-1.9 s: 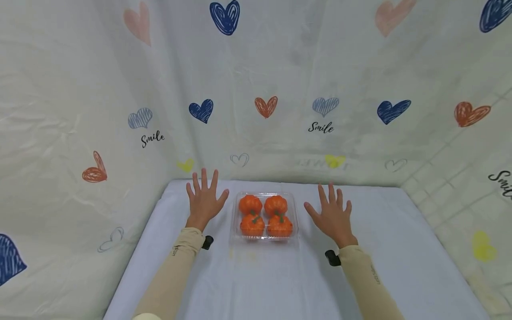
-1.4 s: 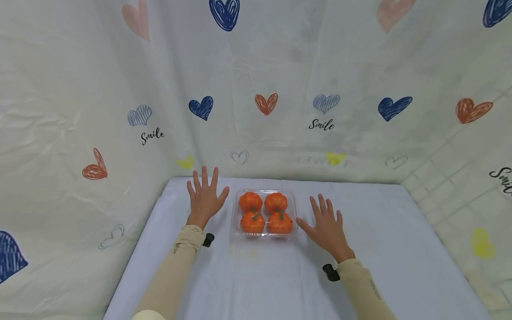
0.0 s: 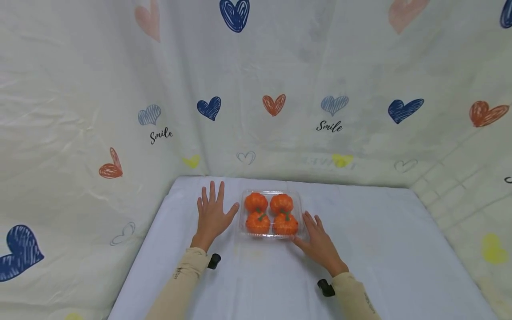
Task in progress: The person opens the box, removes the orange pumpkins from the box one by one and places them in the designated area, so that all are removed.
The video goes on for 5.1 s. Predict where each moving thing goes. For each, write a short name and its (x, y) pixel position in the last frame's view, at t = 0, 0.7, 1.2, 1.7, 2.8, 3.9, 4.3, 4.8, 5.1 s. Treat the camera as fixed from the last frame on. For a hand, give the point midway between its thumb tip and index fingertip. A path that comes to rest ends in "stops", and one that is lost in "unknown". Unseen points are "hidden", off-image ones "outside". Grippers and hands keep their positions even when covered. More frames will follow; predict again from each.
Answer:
left hand: (236, 194) (250, 216) (255, 224) (254, 223) (247, 222) (254, 221) (254, 224) stops
right hand: (304, 226) (305, 227) (304, 228) (302, 229) (303, 227) (309, 206) (309, 185) (310, 171) (311, 172)

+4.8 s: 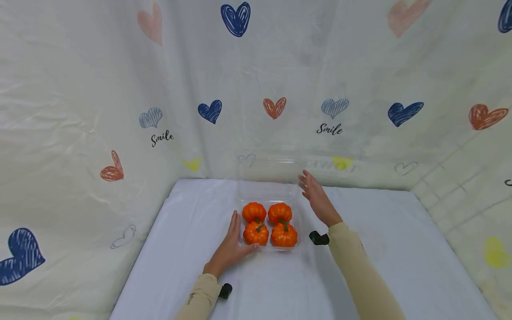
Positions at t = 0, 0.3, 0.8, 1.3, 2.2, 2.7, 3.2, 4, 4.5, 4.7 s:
right hand: (311, 173) (312, 175) (312, 181) (312, 186) (290, 193) (282, 208) (282, 214) (284, 213) (286, 207) (290, 205)

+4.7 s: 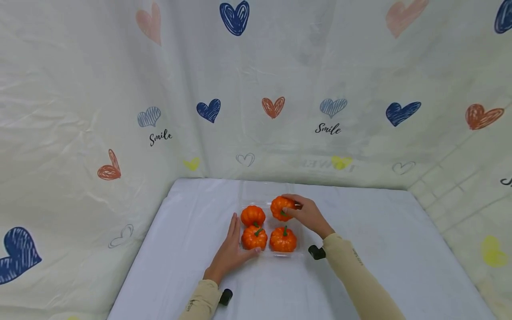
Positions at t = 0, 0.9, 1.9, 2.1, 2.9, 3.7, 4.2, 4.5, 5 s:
small orange pumpkin: (282, 208) (297, 208) (312, 212) (314, 214) (314, 220) stops
right hand: (288, 204) (306, 200) (325, 203) (327, 204) (326, 212) (327, 214) (330, 213) (335, 210) (333, 204)

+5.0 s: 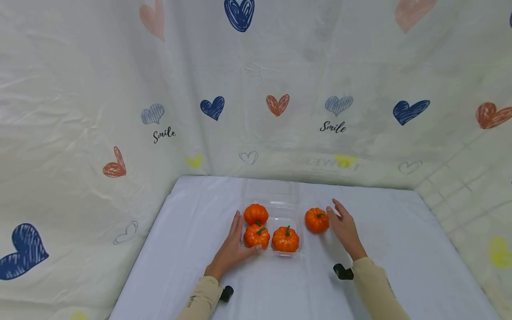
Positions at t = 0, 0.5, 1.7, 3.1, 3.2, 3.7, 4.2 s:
right hand: (337, 203) (324, 206) (304, 214) (288, 235) stops

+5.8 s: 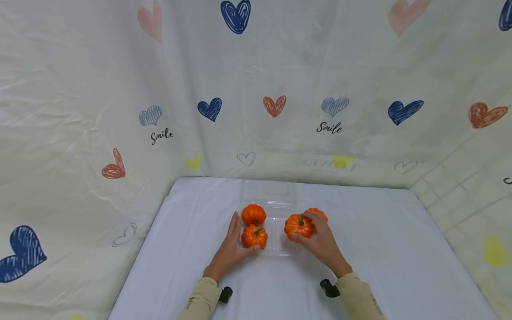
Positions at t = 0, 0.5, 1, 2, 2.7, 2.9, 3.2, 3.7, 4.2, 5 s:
small orange pumpkin: (298, 228) (307, 229) (318, 233) (321, 244) stops
right hand: (304, 226) (313, 228) (324, 232) (327, 240) (328, 242) (328, 242) (329, 242) (329, 242) (332, 232) (321, 216)

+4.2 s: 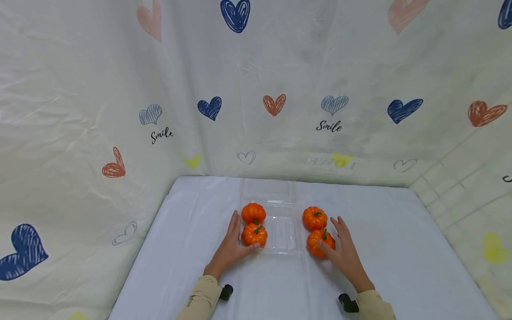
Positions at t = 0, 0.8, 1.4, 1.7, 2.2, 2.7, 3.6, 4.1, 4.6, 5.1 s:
right hand: (332, 230) (320, 214) (304, 206) (299, 205) (288, 205) (277, 204) (267, 202) (260, 205) (255, 209) (257, 211)

